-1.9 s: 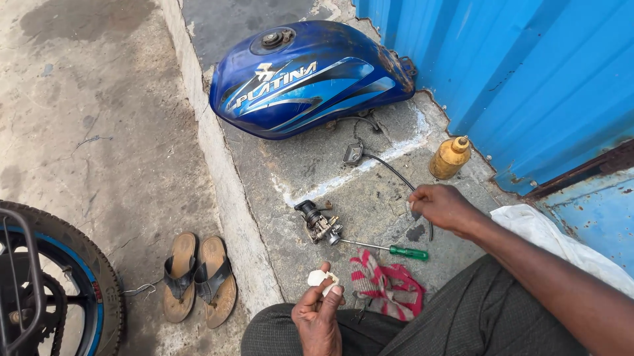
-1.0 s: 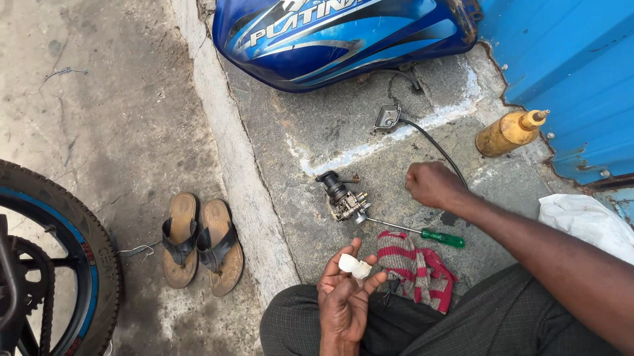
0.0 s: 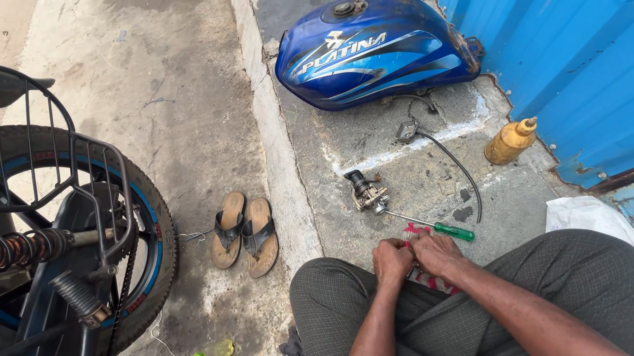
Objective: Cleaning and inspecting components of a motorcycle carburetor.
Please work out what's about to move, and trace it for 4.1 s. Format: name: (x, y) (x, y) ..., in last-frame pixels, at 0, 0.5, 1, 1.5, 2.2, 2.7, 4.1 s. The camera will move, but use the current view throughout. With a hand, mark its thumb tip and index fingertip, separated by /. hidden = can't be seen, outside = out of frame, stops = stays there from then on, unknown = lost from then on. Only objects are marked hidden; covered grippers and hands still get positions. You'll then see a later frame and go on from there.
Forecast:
white plastic carburetor float: hidden hidden hidden hidden hidden (397, 199) (424, 212)
small metal float needle: hidden (413, 223) (427, 211) (442, 206) (443, 188) (435, 175) (451, 170)
left hand: (406, 248)/(403, 244) (404, 236)/(404, 226) (422, 212)/(430, 211) (438, 208)/(444, 207) (440, 195)/(442, 189) (433, 187)/(434, 175) (420, 186)/(426, 181)
right hand: (422, 260)/(421, 248) (416, 228)/(415, 228) (432, 221)/(435, 211) (447, 216)/(447, 207) (450, 197)/(448, 191) (446, 177)/(443, 176) (492, 173)/(467, 164)

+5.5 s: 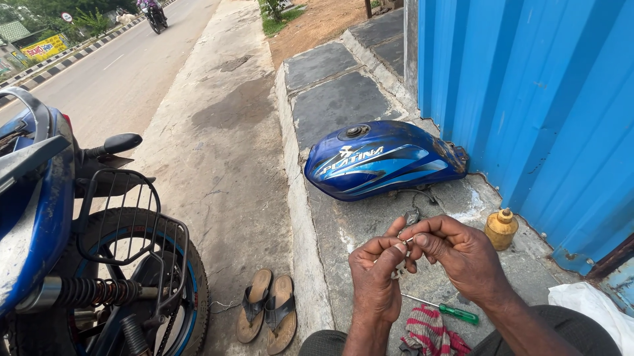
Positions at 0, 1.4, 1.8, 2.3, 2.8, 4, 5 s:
white plastic carburetor float: (394, 273) hidden hidden hidden hidden (404, 290) (411, 289)
small metal float needle: (408, 240) (409, 244) (409, 244) (410, 244) (410, 242) (418, 270) hidden
left hand: (400, 247)/(406, 245) (404, 253)/(407, 254) (405, 253)/(408, 253) (405, 254)/(408, 256) (404, 251)/(407, 253) (402, 267)/(410, 267) (395, 280)/(404, 284)
right hand: (420, 239)/(411, 236) (420, 241)/(410, 240) (419, 243)/(411, 242) (421, 242)/(413, 241) (420, 241)/(412, 239) (424, 262)/(416, 262) (448, 299)/(442, 293)

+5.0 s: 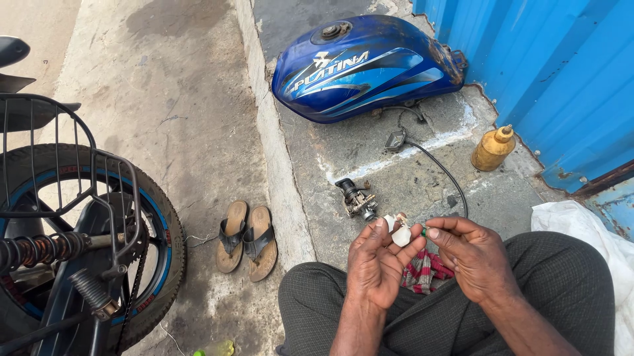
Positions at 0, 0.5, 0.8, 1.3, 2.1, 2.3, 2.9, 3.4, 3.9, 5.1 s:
white plastic carburetor float: (397, 229) (396, 221) (397, 221) (410, 232) (423, 247) (424, 248) (424, 252) (421, 251) (423, 255) (393, 233)
left hand: (380, 221)/(390, 224) (378, 227)/(391, 215) (382, 225)/(391, 212) (422, 249)/(408, 214) (440, 266)/(416, 226) (440, 266)/(418, 228) (440, 269)/(421, 232) (436, 270)/(416, 232) (438, 279)/(420, 236) (409, 240)/(363, 224)
right hand: (435, 234)/(429, 227) (431, 230)/(423, 220) (430, 223)/(423, 214) (436, 229)/(424, 222) (447, 243)/(434, 236) (445, 244)/(434, 237) (441, 243)/(429, 237) (439, 243)/(427, 239) (442, 243)/(430, 239) (443, 236)/(439, 223)

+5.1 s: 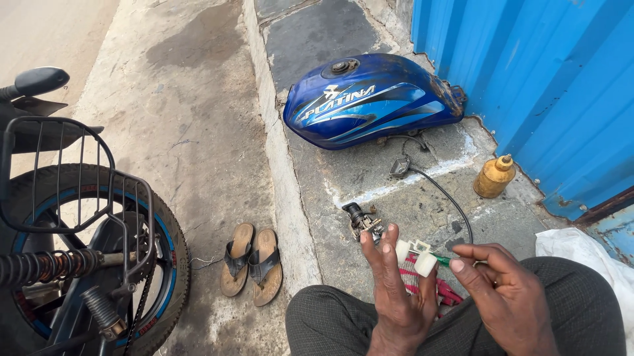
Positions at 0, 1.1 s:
white plastic carburetor float: (416, 256) (425, 266)
left hand: (430, 264)/(389, 245) (418, 261)/(420, 253)
right hand: (462, 263)/(456, 251) (435, 261)/(424, 234)

